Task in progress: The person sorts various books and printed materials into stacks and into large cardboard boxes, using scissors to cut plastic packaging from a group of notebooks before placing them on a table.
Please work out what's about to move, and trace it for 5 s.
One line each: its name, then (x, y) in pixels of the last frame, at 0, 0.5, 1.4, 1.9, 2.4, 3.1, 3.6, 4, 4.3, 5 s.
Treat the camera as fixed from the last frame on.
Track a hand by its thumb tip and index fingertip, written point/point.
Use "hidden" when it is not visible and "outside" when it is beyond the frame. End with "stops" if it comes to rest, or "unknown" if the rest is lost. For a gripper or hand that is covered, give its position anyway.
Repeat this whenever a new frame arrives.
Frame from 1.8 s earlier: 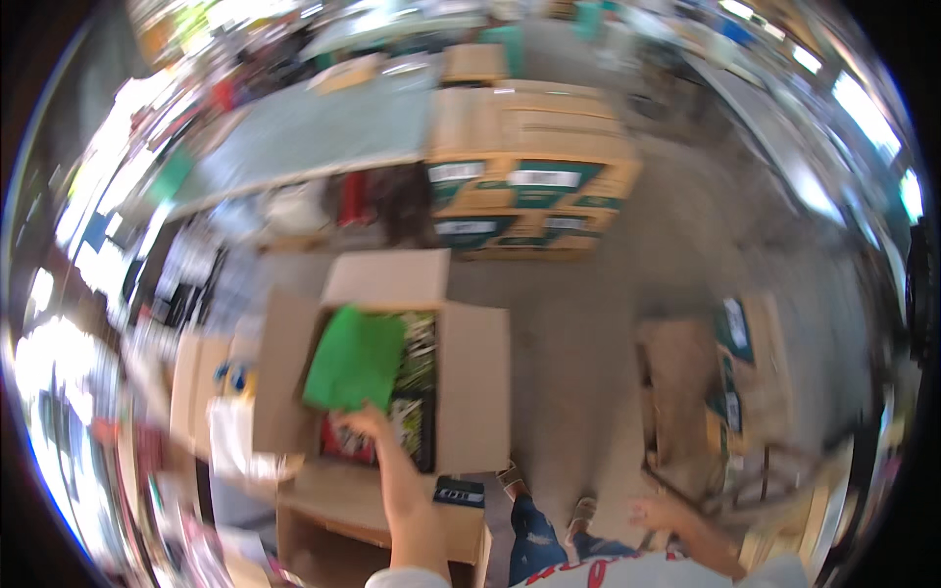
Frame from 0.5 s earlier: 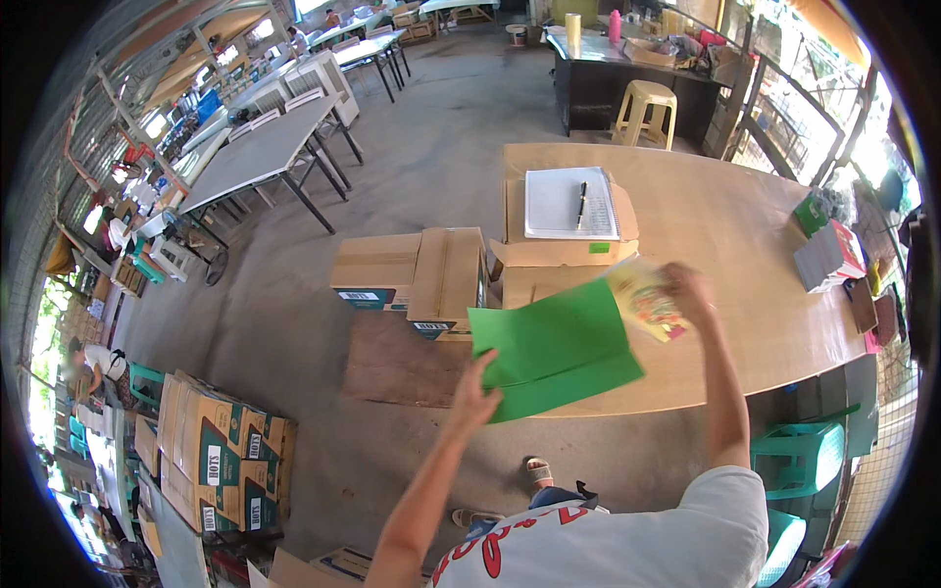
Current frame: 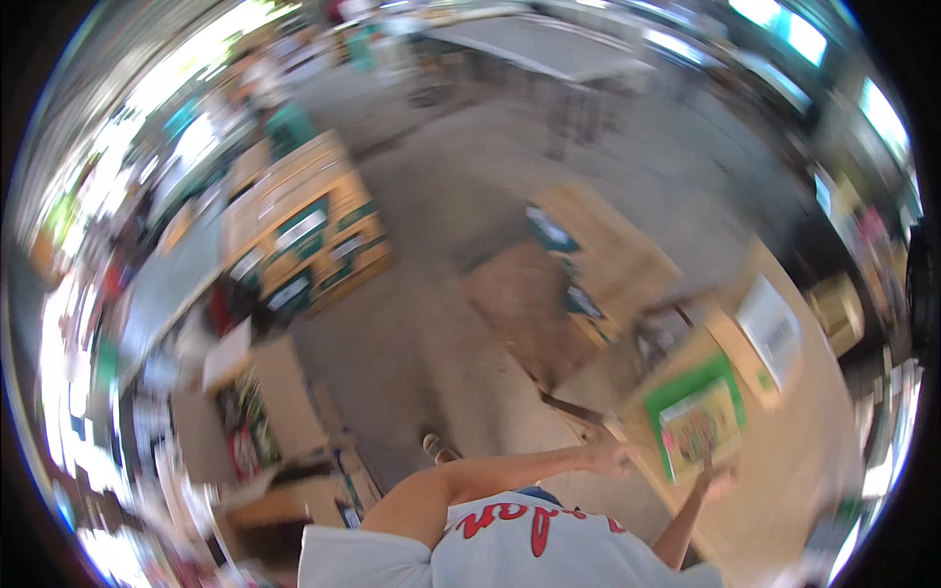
yellow illustrated notebook: (700, 431) hidden hidden hidden hidden (596, 477) stops
stack of badminton notebooks: (265, 441) (265, 441) (265, 441) (278, 439) (277, 438) (269, 443) (274, 443) (249, 436) (216, 393) (210, 394)
left hand: (624, 471)/(641, 445) (352, 381)/(349, 368) (276, 442)/(281, 445) (285, 441)/(293, 444) (282, 442)/(293, 444) (267, 444)/(292, 443) (273, 445)/(298, 443) (248, 433)/(274, 438) (214, 392)/(235, 404) (208, 409)/(217, 409)
right hand: (713, 460)/(732, 465) (400, 348)/(392, 325) (245, 437)/(239, 444) (249, 428)/(248, 435) (281, 372)/(270, 392) (280, 372)/(273, 394) (274, 371)/(270, 394) (217, 407)/(220, 413) (187, 395)/(217, 405) (204, 376)/(218, 390)

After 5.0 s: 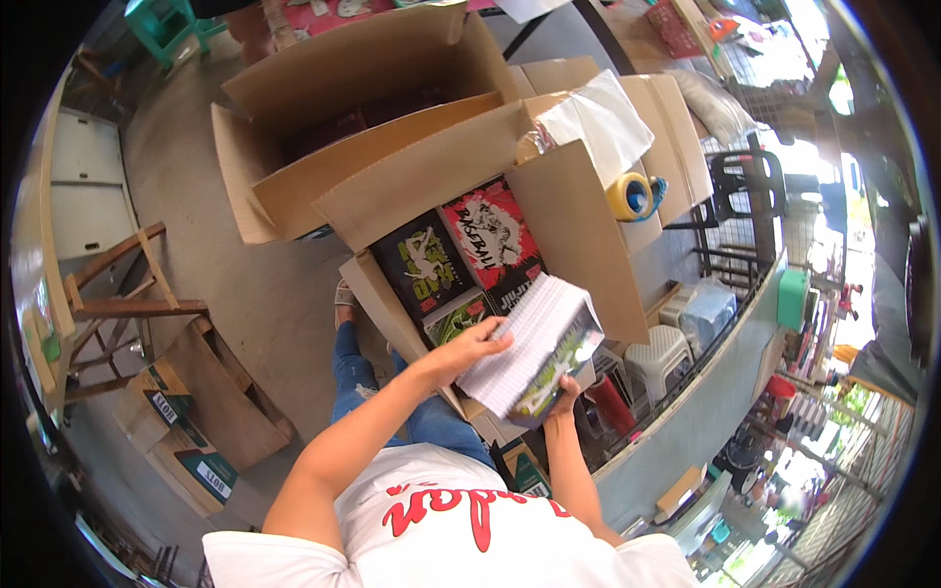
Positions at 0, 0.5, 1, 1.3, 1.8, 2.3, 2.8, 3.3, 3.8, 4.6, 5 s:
stack of badminton notebooks: (535, 353) (528, 355) (545, 381) (551, 403) (557, 373) (540, 353) (537, 356) (540, 357) (533, 366) (537, 402) (468, 433)
left hand: (514, 336)/(515, 326) (506, 368)/(482, 326) (426, 258)/(415, 270) (420, 256)/(414, 254) (422, 260)/(412, 263) (427, 263)/(418, 259) (493, 295)/(480, 288) (506, 366)/(515, 335) (493, 367)/(499, 340) (460, 363)/(471, 343) (462, 401)/(468, 401)
right hand: (561, 379)/(544, 347) (559, 376)/(540, 350) (564, 405)/(545, 366) (561, 409)/(542, 372) (566, 406)/(547, 369) (568, 392)/(557, 368) (563, 391)/(556, 364) (565, 398)/(558, 366) (559, 406)/(550, 377) (581, 438)/(566, 397) (518, 450)/(486, 402)

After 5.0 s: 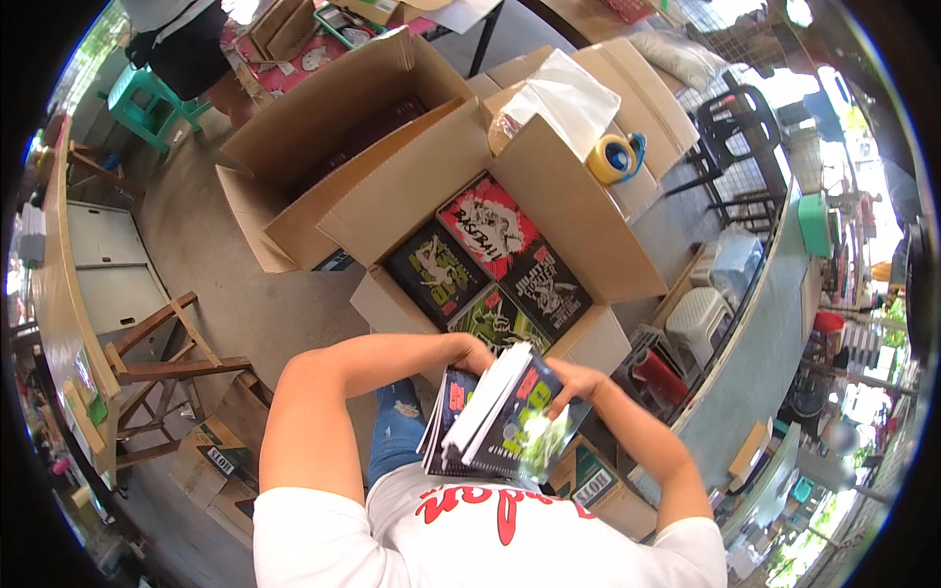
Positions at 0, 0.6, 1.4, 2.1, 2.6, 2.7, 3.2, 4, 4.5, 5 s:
stack of badminton notebooks: (503, 417) (550, 416) (610, 411) (588, 430) (531, 378) (466, 359) (135, 263) (48, 223) (41, 255) (45, 253)
stack of badminton notebooks: (437, 270) (437, 270) (443, 268) (440, 268) (248, 370) (193, 379) (100, 427) (56, 346) (51, 307) (47, 295)
purple Track & Field notebooks: hidden hidden hidden hidden (315, 324) (264, 334) (123, 388) (78, 310) (67, 280) (63, 263)
left hand: (495, 391)/(503, 391) (440, 268)/(439, 285) (462, 271)/(423, 280) (450, 269)/(417, 283) (264, 364)/(291, 359) (209, 374)/(230, 367) (103, 420)/(101, 403) (62, 351)/(56, 333) (50, 320)/(55, 313) (45, 307)/(51, 301)

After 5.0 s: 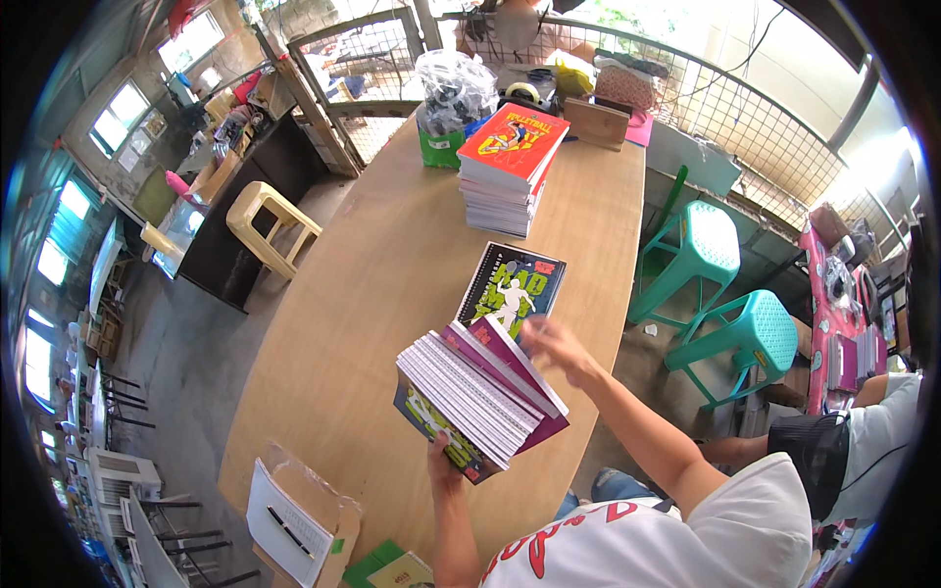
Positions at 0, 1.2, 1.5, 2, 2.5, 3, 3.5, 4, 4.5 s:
stack of badminton notebooks: (460, 409) (507, 442) (503, 442) (463, 427) (519, 306) (504, 290) (504, 290) hidden hidden
purple Track & Field notebooks: (515, 376) (561, 419) (559, 418) (541, 426) (535, 430) (535, 430) (616, 462) outside outside
left hand: (441, 437)/(448, 410) (503, 451)/(495, 428) (498, 453)/(489, 437) (448, 449)/(454, 428) (484, 339)/(483, 337) (474, 393)/(447, 387) (593, 467)/(575, 436) outside unknown
right hand: (519, 332)/(528, 323) (556, 403)/(551, 405) (556, 407)/(555, 405) (558, 450)/(560, 400) (535, 266)/(538, 251) (564, 313)/(591, 281) (633, 484)/(633, 467) outside outside

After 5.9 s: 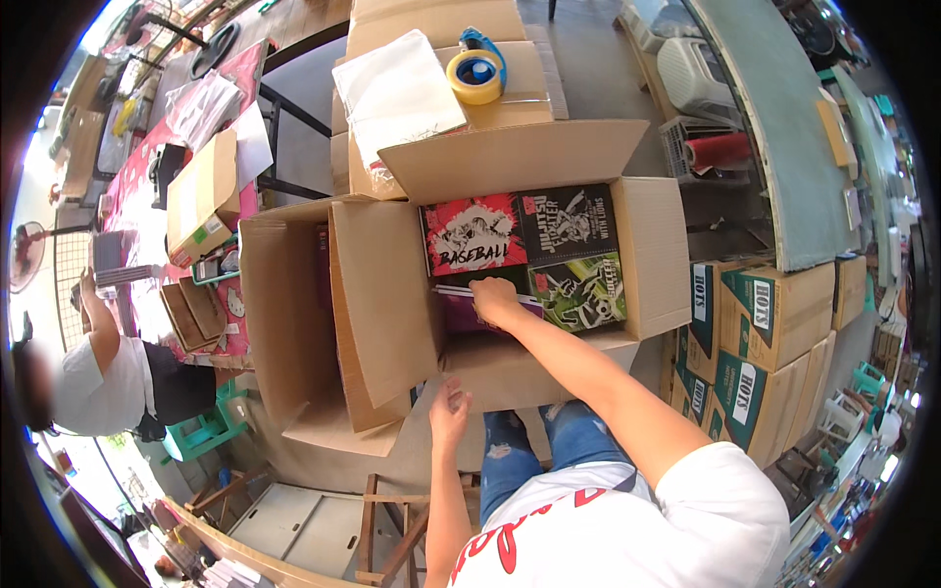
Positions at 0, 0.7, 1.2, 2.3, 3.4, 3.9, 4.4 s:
purple Track & Field notebooks: (482, 301) (482, 311) (468, 311) (461, 324) stops
stack of red baseball notebooks: (473, 234) (473, 234) (473, 234) (473, 234) (465, 243) (468, 252) (480, 258)
left hand: (467, 392)/(454, 376) (481, 370)/(466, 353) (484, 293)/(470, 278) (513, 255)/(497, 244) (482, 249)/(481, 241) (476, 264)/(476, 253) (485, 271)/(485, 261)
right hand: (477, 303)/(475, 290) (480, 301)/(475, 287) (509, 298)/(512, 289) (545, 282)/(541, 276) (468, 214)/(469, 196) (477, 250)/(461, 203) (470, 241)/(470, 223)

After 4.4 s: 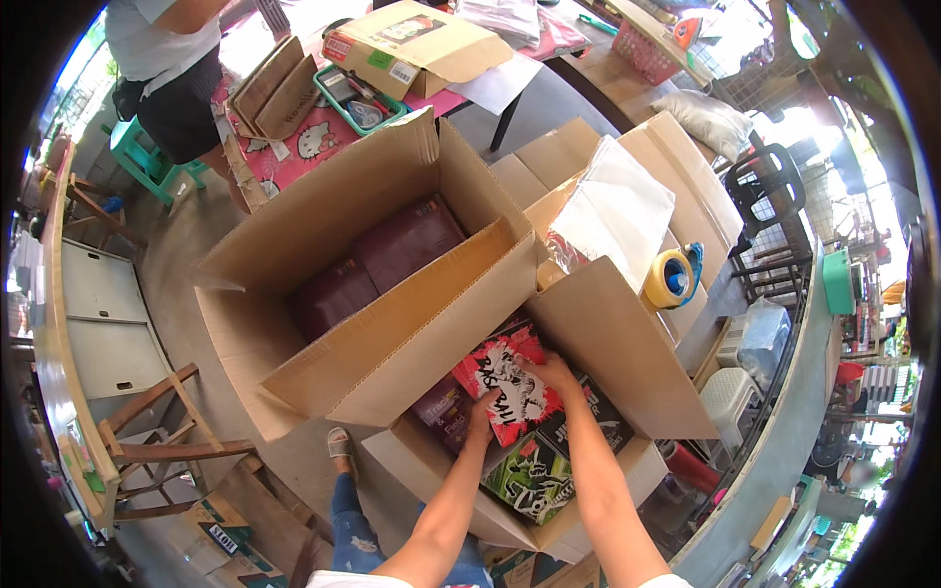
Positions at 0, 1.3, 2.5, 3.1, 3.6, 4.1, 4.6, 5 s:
stack of red baseball notebooks: (509, 382) hidden hidden (35, 299) (35, 306) (37, 308) (35, 321) (35, 321)

